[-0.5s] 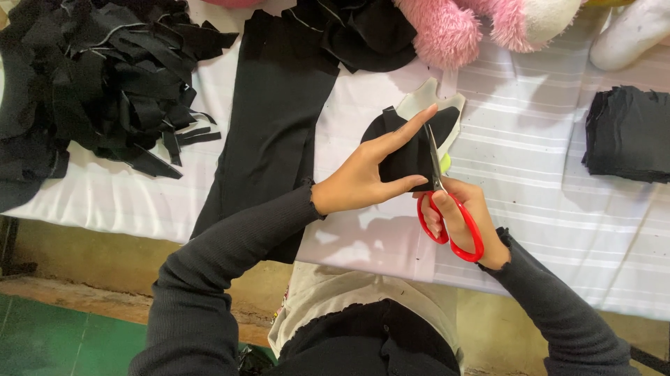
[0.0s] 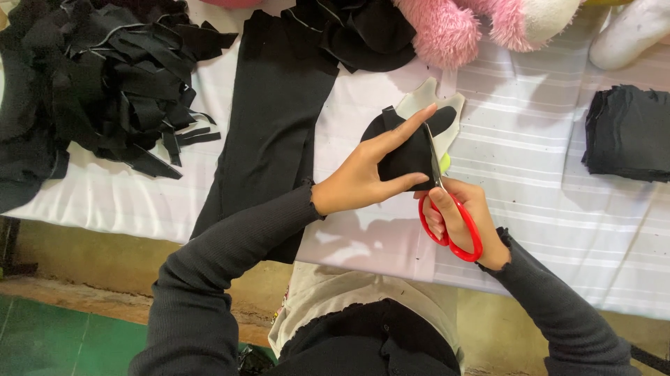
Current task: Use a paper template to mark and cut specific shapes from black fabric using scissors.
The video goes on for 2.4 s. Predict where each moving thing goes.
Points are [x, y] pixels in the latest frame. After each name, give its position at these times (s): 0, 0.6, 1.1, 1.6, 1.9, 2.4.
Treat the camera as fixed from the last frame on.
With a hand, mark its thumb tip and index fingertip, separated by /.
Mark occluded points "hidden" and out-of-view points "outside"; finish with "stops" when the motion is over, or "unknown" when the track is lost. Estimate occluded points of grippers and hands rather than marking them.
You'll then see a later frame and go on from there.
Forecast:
right hand: [433, 181]/[434, 216] [438, 196]/[422, 211] [434, 186]/[429, 214] [433, 183]/[433, 215] [440, 194]/[425, 216] [438, 187]/[426, 209]

